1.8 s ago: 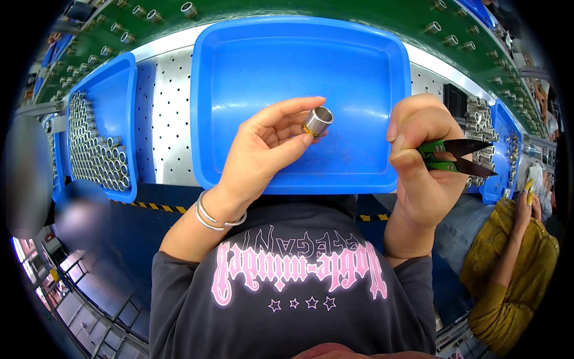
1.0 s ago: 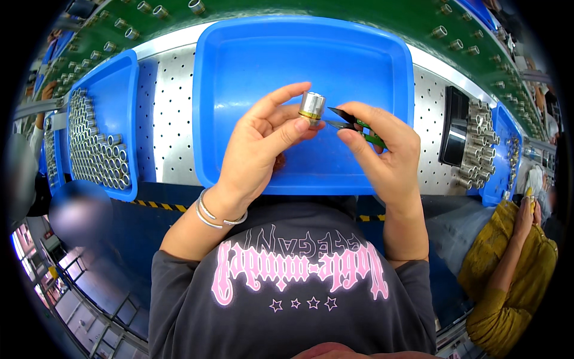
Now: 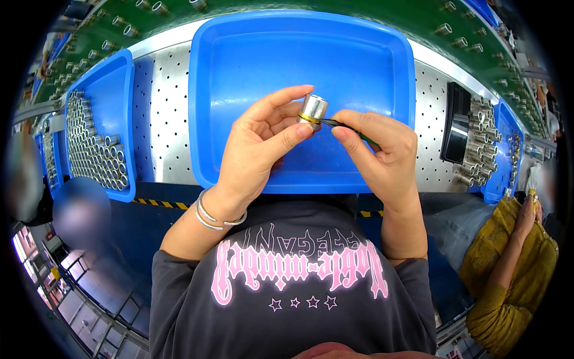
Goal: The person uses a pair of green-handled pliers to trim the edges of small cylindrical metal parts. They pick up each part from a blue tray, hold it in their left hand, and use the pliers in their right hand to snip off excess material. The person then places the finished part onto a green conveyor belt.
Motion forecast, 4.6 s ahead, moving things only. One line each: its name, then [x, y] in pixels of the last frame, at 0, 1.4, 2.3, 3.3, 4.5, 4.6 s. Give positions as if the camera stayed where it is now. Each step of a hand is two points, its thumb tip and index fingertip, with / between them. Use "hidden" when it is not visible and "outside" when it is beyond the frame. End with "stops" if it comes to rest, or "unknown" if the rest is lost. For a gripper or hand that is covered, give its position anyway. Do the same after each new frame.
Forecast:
green-handled snips: [353, 131] [353, 133] [351, 138] [399, 136] [350, 137] [351, 136]
right hand: [337, 131]/[341, 121] [339, 137]/[337, 120] [338, 129]/[339, 119] [362, 146]/[376, 120] [333, 138]/[335, 121] [335, 136]/[338, 120]

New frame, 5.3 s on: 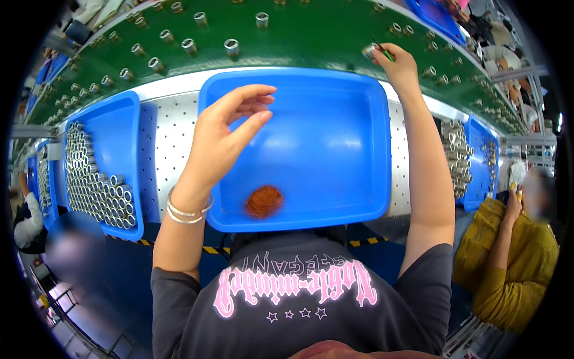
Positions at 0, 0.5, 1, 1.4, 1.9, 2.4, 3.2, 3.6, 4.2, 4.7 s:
green-handled snips: [385, 52] [297, 48] [280, 47] [294, 90] [303, 80] [306, 77] [305, 82] [316, 86] [313, 90] [324, 58]
metal cylinder with yellow band: [370, 51] [356, 33] stops
metal cylinder with yellow band: [231, 48] [231, 48] [244, 58] [259, 90] [255, 87] [253, 86] [273, 103] [260, 90] [267, 98] [278, 109]
left hand: [266, 115]/[270, 94] [251, 93]/[257, 88] [232, 81]/[236, 64] [263, 107]/[260, 77] [252, 98]/[254, 75] [247, 93]/[254, 74] [267, 113]/[265, 76] [254, 100]/[259, 78] [265, 115]/[268, 85] [273, 125]/[274, 82]
right hand: [374, 52]/[374, 51] [285, 49]/[283, 41] [257, 59]/[257, 55] [272, 96]/[263, 81] [280, 91]/[281, 93] [280, 89]/[281, 89] [282, 92]/[281, 88] [285, 94]/[286, 83] [282, 96]/[284, 90] [303, 60]/[297, 67]

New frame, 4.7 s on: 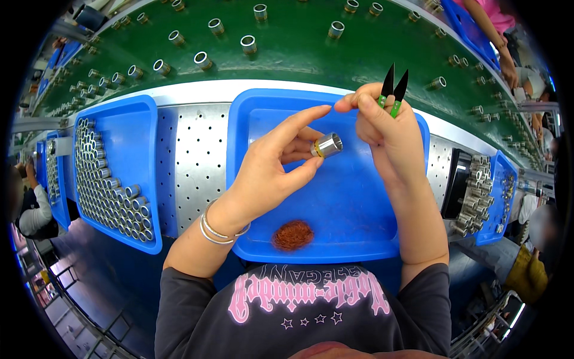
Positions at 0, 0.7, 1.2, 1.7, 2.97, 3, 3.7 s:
green-handled snips: [391, 97] [441, 130] [348, 120] [343, 127] [356, 128] stops
metal cylinder with yellow band: [327, 145] [312, 131] [297, 109] [300, 112] [302, 116] stops
left hand: [318, 161]/[324, 110] [305, 148]/[315, 111] [295, 122]/[293, 88] [300, 129]/[294, 93] [298, 126]/[300, 95] [297, 125]/[299, 95] [305, 137]/[307, 100]
right hand: [366, 95]/[356, 99] [424, 142]/[404, 138] [337, 126]/[339, 107] [329, 131]/[330, 118] [331, 127]/[331, 114] [332, 125]/[333, 113] [336, 134]/[332, 118]

